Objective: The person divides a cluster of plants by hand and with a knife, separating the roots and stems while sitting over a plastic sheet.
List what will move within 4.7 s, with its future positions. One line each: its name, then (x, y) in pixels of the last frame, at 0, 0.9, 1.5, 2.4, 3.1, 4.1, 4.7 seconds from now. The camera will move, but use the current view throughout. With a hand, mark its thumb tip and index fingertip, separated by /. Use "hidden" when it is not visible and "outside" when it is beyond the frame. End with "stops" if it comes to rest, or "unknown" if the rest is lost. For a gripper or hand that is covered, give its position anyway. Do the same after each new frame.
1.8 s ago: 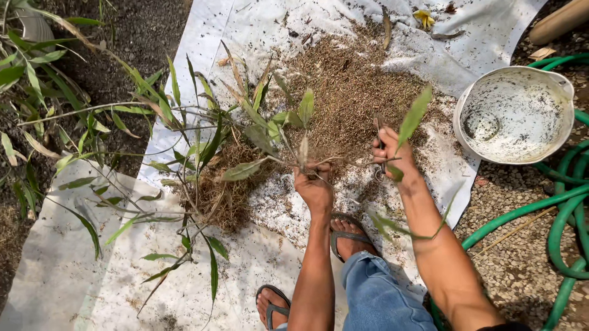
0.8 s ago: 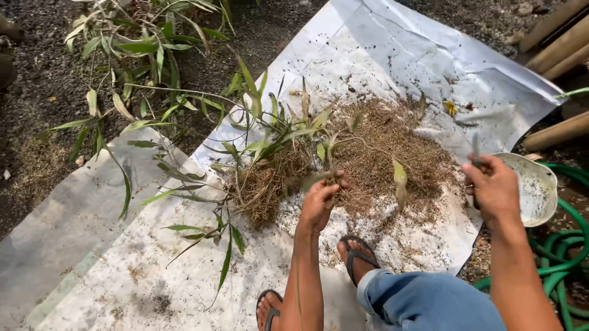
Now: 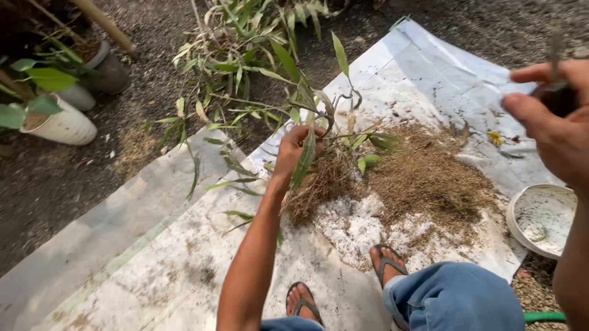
black-handled knife: (555, 83) (299, 136) (259, 171) (260, 172) (306, 183) hidden (307, 187)
small plant with thin curved stems: (308, 129) (244, 194) (243, 191) (237, 180) (251, 192) (233, 192) (197, 213)
left hand: (321, 144)/(321, 135) (244, 205)/(253, 195) (240, 201)/(252, 191) (243, 184)/(238, 176) (250, 197)/(250, 183) (231, 193)/(236, 187) (195, 224)/(197, 212)
right hand: (504, 97)/(512, 83) (295, 156)/(289, 156) (239, 179)/(234, 175) (248, 181)/(250, 173) (303, 196)/(301, 194) (288, 184)/(281, 182) (283, 178)/(278, 173)

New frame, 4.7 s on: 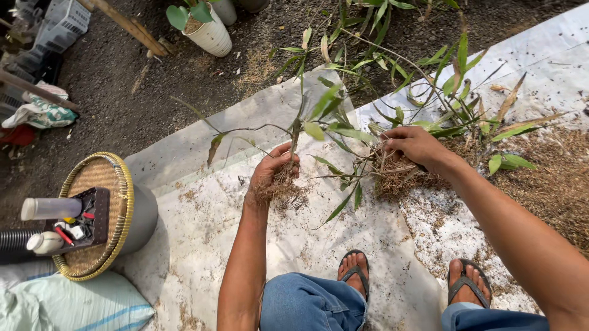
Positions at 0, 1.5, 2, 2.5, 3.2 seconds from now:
black-handled knife: (414, 162) (348, 152) (333, 187) (329, 193) (406, 161)
small plant with thin curved stems: (293, 147) (280, 162) (277, 170) (275, 174) (239, 156)
left hand: (288, 156)/(293, 146) (277, 172)/(282, 166) (270, 181)/(275, 174) (273, 182)/(275, 174) (242, 168)/(241, 160)
right hand: (390, 142)/(386, 136) (340, 141)/(336, 130) (326, 177)/(320, 162) (321, 181)/(316, 170) (400, 148)/(395, 137)

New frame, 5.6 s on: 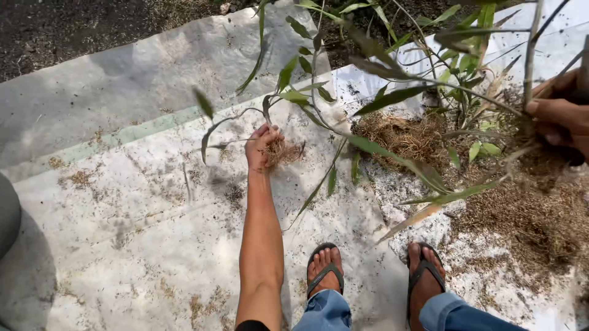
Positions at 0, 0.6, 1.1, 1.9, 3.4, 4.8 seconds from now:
black-handled knife: (583, 92) outside hidden hidden outside outside
large branching plant with root ball: (529, 120) (543, 174) (537, 177) (565, 201) (557, 214) outside
left hand: (278, 134)/(271, 125) (392, 201)/(387, 188) (536, 177)/(524, 164) (578, 219)/(559, 184) (545, 199)/(554, 183) (570, 220)/(572, 189)
right hand: (519, 109)/(528, 106) (563, 148)/(569, 146) (554, 200)/(556, 188) (579, 215)/(587, 197) (579, 234)/(584, 227) outside

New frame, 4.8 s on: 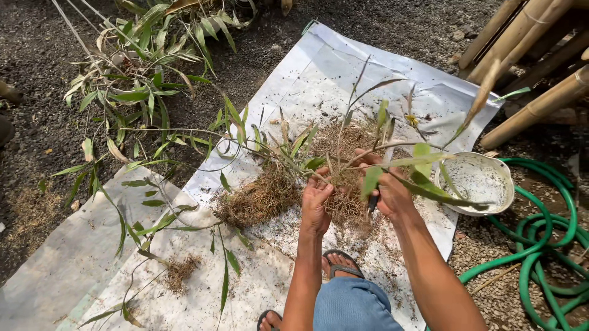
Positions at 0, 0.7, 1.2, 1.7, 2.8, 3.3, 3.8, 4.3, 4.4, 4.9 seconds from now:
black-handled knife: (381, 175) (381, 171) (378, 192) (382, 196) (373, 247) (366, 254) (360, 241) stops
large branching plant with root ball: (342, 179) (342, 175) (337, 185) (337, 191) (314, 202) (320, 210) (325, 213) (326, 215) stops
left hand: (331, 186)/(323, 169) (324, 170)/(322, 164) (331, 195)/(316, 182) (332, 192)/(332, 186) (311, 194)/(317, 191) (314, 202)/(322, 203) (324, 209)/(327, 209) (332, 220)/(330, 211) stops
right hand: (365, 166)/(359, 156) (364, 153)/(360, 149) (372, 172)/(367, 167) (371, 185)/(364, 175) (364, 241)/(355, 223) (353, 239)/(347, 219) (348, 225)/(344, 208) (348, 224)/(344, 212) stops

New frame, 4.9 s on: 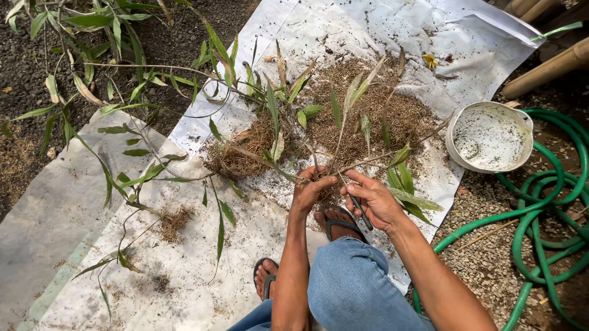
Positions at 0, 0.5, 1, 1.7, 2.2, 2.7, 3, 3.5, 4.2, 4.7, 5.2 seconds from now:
left hand: (335, 179)/(327, 171) (330, 180)/(322, 173) (332, 181)/(325, 176) (330, 182)/(323, 177) (331, 181)/(324, 177) (334, 183)/(326, 179) (337, 183)/(326, 178) (339, 185)/(327, 182) stops

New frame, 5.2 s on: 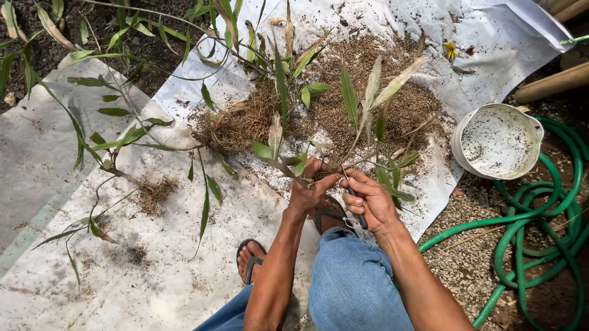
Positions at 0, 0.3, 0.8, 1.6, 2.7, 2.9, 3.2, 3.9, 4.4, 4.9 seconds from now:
black-handled knife: (354, 199) (358, 198) (351, 190) (349, 192) (348, 197) (365, 211) (352, 179) (403, 199) (365, 177) (363, 178)
large branching plant with root ball: (331, 172) (335, 174) (332, 164) (328, 167) (320, 166) (315, 164) (313, 169) (317, 164) (331, 173) (337, 177)
left hand: (337, 175)/(330, 171) (336, 179)/(332, 178) (331, 162)/(322, 170) (327, 170)/(317, 177) (322, 167)/(314, 172) (323, 169)/(312, 172) (322, 174)/(308, 172) (318, 151)/(315, 157) (332, 165)/(332, 170) (341, 171)/(338, 177)
right hand: (350, 180)/(344, 170) (353, 180)/(348, 173) (345, 171)/(340, 160) (343, 172)/(335, 165) (338, 176)/(333, 166) (343, 190)/(344, 169) (354, 170)/(346, 165) (410, 186)/(395, 177) (366, 171)/(350, 143) (364, 175)/(348, 151)

